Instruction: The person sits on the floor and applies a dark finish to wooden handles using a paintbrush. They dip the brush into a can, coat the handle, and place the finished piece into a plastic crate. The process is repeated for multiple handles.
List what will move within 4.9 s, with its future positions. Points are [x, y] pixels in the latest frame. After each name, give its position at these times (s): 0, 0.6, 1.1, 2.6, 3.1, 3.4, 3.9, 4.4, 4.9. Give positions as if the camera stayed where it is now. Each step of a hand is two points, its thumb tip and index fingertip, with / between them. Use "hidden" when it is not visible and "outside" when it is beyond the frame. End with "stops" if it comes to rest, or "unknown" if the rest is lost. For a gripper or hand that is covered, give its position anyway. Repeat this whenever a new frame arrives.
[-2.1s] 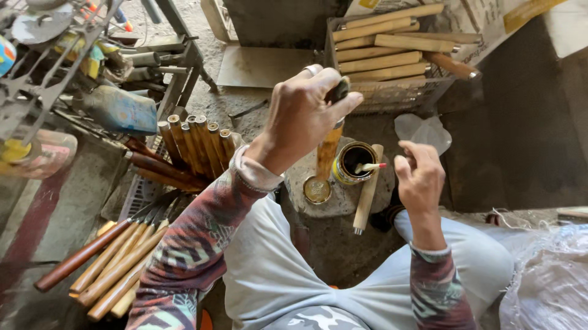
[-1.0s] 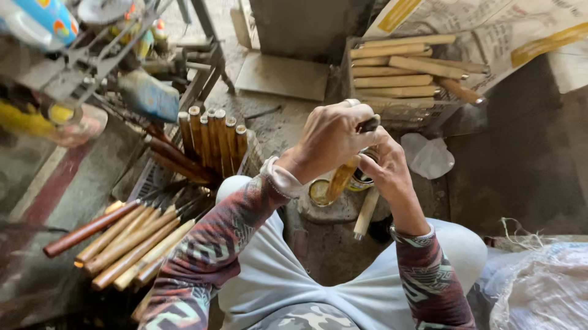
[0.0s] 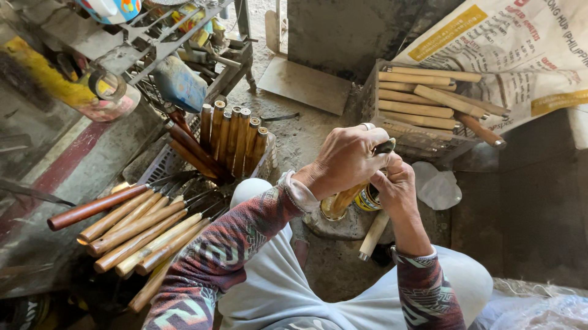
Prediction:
varnished wooden handle with metal ferrule: [348, 193] [338, 198] [345, 195] [354, 183] [353, 186] [353, 185] [355, 184] [373, 180] [360, 171]
small dark-gripped holding tool with pointed tip: [384, 147] [369, 161] [373, 169] [370, 176] [369, 181] [368, 179] [384, 176] [409, 216] [363, 212]
left hand: [391, 155]/[382, 147] [374, 169]/[366, 161] [376, 175]/[371, 167] [365, 194]/[361, 172] [365, 195]/[360, 172] [363, 195]/[359, 175] [362, 196]/[358, 176] [386, 190]/[377, 175] [374, 180]/[366, 161]
right hand: [367, 169]/[366, 163] [359, 182]/[354, 178] [357, 188]/[355, 178] [367, 179]/[367, 169] [366, 181]/[366, 172] [368, 182]/[367, 173] [393, 173]/[392, 167] [410, 202]/[406, 201] [364, 217]/[363, 210]

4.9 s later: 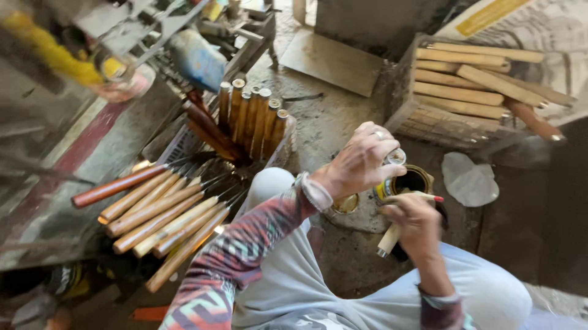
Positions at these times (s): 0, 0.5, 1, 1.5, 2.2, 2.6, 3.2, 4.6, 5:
varnished wooden handle with metal ferrule: [390, 159] [404, 160] [339, 111] [202, 124] [200, 128] [215, 132] [216, 136] [209, 147] [228, 143]
small dark-gripped holding tool with pointed tip: [390, 202] [385, 203] [380, 204] [375, 208] [374, 205] [381, 215] [373, 214] [367, 214] [365, 217]
left hand: [406, 171]/[399, 149] [417, 173]/[410, 152] [362, 121]/[349, 86] [216, 108]/[197, 94] [213, 127]/[200, 121] [227, 131]/[215, 126] [229, 139]/[216, 129] [221, 150]/[208, 140] [238, 146]/[227, 137]
right hand: [389, 207]/[389, 200] [364, 205]/[366, 195] [382, 208]/[383, 197] [377, 211]/[377, 201] [377, 208]/[377, 197] [375, 205]/[373, 195] [375, 215]/[375, 206] [370, 217]/[369, 207] [368, 221]/[368, 210]

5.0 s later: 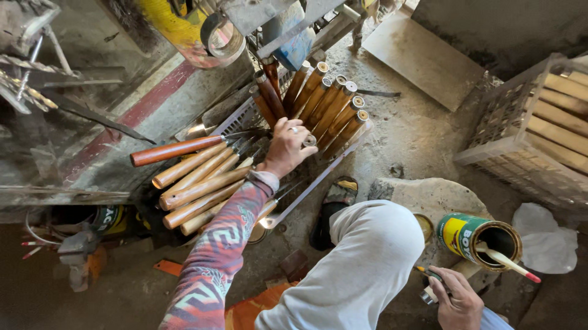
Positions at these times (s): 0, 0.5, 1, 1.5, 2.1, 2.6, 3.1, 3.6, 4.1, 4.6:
varnished wooden handle with metal ferrule: [307, 144] [327, 140] [338, 141] [349, 138] [351, 137] [353, 134] [353, 134] [356, 138] [358, 138] [354, 143]
small dark-gripped holding tool with pointed tip: [429, 273] [429, 274] [427, 276] [424, 278] [420, 275] [421, 278] [417, 281] stops
left hand: [316, 151]/[309, 138] [336, 148]/[330, 133] [346, 150]/[341, 136] [357, 146]/[351, 131] [358, 148]/[351, 131] [362, 145]/[352, 130] [360, 144]/[352, 131] [351, 138]/[350, 137] stops
right hand: [432, 279]/[435, 266] [431, 279]/[433, 268] [430, 282]/[432, 272] [427, 283]/[429, 272] [425, 284]/[427, 274] [422, 283]/[424, 272] [417, 286]/[419, 275] stops

